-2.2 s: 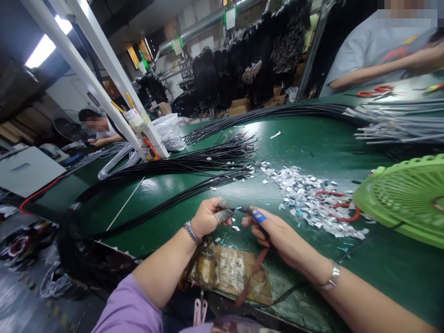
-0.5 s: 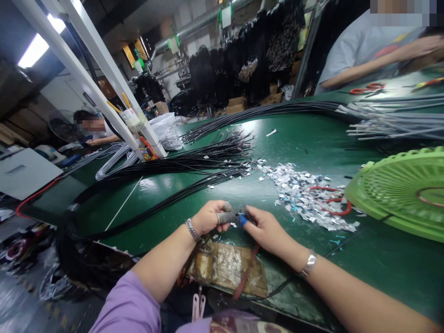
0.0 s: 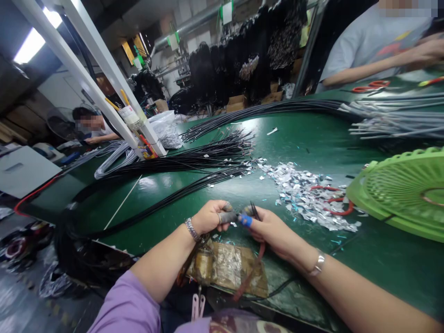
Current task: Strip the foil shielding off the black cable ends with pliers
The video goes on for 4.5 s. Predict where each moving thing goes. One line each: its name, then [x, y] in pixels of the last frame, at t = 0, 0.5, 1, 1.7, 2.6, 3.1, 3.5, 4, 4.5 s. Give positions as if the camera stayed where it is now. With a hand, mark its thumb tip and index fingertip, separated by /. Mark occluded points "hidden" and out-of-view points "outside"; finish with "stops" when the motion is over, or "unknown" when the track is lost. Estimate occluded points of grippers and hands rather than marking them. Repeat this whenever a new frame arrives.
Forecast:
small pliers with red strap: [255, 214] [255, 215] [254, 217] [253, 226] [255, 218] [252, 218] [257, 213] [296, 194] [263, 210]
bunch of black cables: [235, 216] [236, 217] [235, 215] [236, 231] [240, 230] [240, 216] [238, 220] [232, 210] [237, 214]
left hand: [242, 215]/[231, 218] [243, 216]/[231, 218] [241, 213]/[230, 217] [241, 234]/[232, 232] [240, 232]/[231, 228] [241, 219]/[235, 224] [242, 224]/[231, 224] [235, 210]/[229, 216] [239, 216]/[232, 216]
right hand: [235, 215]/[245, 220] [239, 217]/[247, 222] [247, 218]/[243, 217] [241, 234]/[248, 237] [240, 234]/[249, 233] [253, 217]/[256, 220] [243, 224]/[252, 224] [266, 190]/[275, 197] [246, 208]/[247, 215]

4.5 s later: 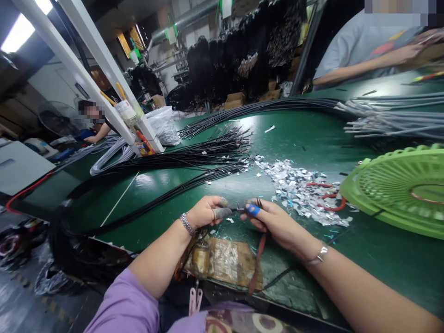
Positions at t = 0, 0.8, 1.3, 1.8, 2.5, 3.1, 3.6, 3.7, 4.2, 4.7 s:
small pliers with red strap: [259, 206] [254, 208] [256, 209] [259, 206] [254, 209] [256, 208] [255, 208] [254, 208] [257, 215] [259, 208]
right hand: [243, 205]/[244, 211] [236, 208]/[243, 214] [240, 208]/[243, 213] [241, 207]/[242, 209] [235, 213]/[240, 211] [239, 210]/[239, 211] [238, 215]/[241, 212] stops

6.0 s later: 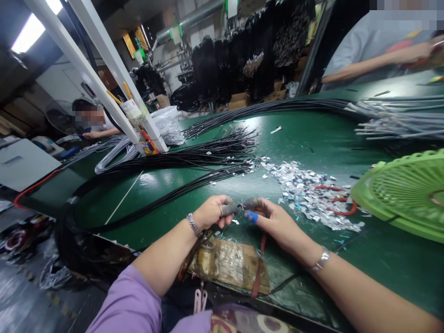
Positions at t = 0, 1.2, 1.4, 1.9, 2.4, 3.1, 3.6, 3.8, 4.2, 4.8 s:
small pliers with red strap: [264, 213] [262, 211] [262, 212] [265, 213] [264, 212] [264, 213] [262, 211] [263, 209] [259, 211] [261, 246]
bunch of black cables: [237, 207] [238, 209] [238, 208] [235, 205] [238, 208] [234, 205] [241, 211] [236, 202] [240, 206] [238, 242]
left hand: [244, 206]/[232, 211] [243, 211]/[232, 213] [244, 211]/[232, 213] [240, 205]/[231, 210] [242, 208]/[231, 213] [229, 211]/[231, 211] [244, 210]/[236, 213] [241, 200]/[230, 206] [244, 208]/[234, 209] [244, 244]/[225, 251]
right hand: [242, 215]/[249, 211] [243, 211]/[247, 203] [250, 212]/[246, 204] [247, 210]/[245, 209] [243, 207]/[244, 213] [242, 210]/[249, 207] [243, 210]/[249, 204] [245, 205]/[247, 201] [243, 207]/[243, 210] [244, 244]/[253, 254]

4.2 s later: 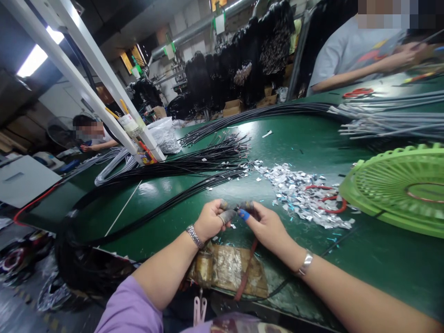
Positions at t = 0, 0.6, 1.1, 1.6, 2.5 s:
small pliers with red strap: [255, 215] [256, 249] outside [229, 325] [222, 326]
bunch of black cables: [236, 211] [234, 246] outside outside outside
left hand: [240, 212]/[231, 214] [238, 247]/[223, 256] outside outside outside
right hand: [239, 211]/[239, 214] [239, 248]/[249, 258] outside [209, 316]/[220, 332] [203, 298]/[218, 322]

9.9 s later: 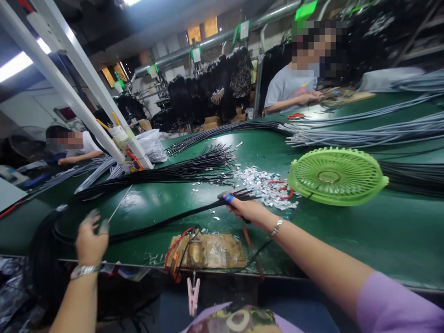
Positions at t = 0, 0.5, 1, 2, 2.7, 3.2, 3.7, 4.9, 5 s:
small pliers with red strap: [236, 205] [245, 207] [250, 196] [252, 198] [251, 203] [244, 203] [247, 198] [242, 210] [247, 205]
bunch of black cables: [177, 217] [177, 221] [160, 235] [158, 234] [161, 231] [162, 233] [160, 235] stops
left hand: [107, 222]/[98, 213] [230, 208]/[232, 193] [233, 200]/[225, 207] [229, 202]/[226, 204] [228, 211]/[224, 215] [226, 203]/[223, 207] [233, 201]/[227, 205] [232, 203]/[223, 204] [231, 201]/[223, 204]
right hand: [220, 195]/[227, 207] [230, 206]/[239, 211] [233, 197]/[239, 200] [232, 201]/[236, 201] [241, 206]/[244, 207] [229, 209]/[237, 213] [231, 199]/[236, 203] [226, 212]/[236, 219] [229, 207]/[240, 214]

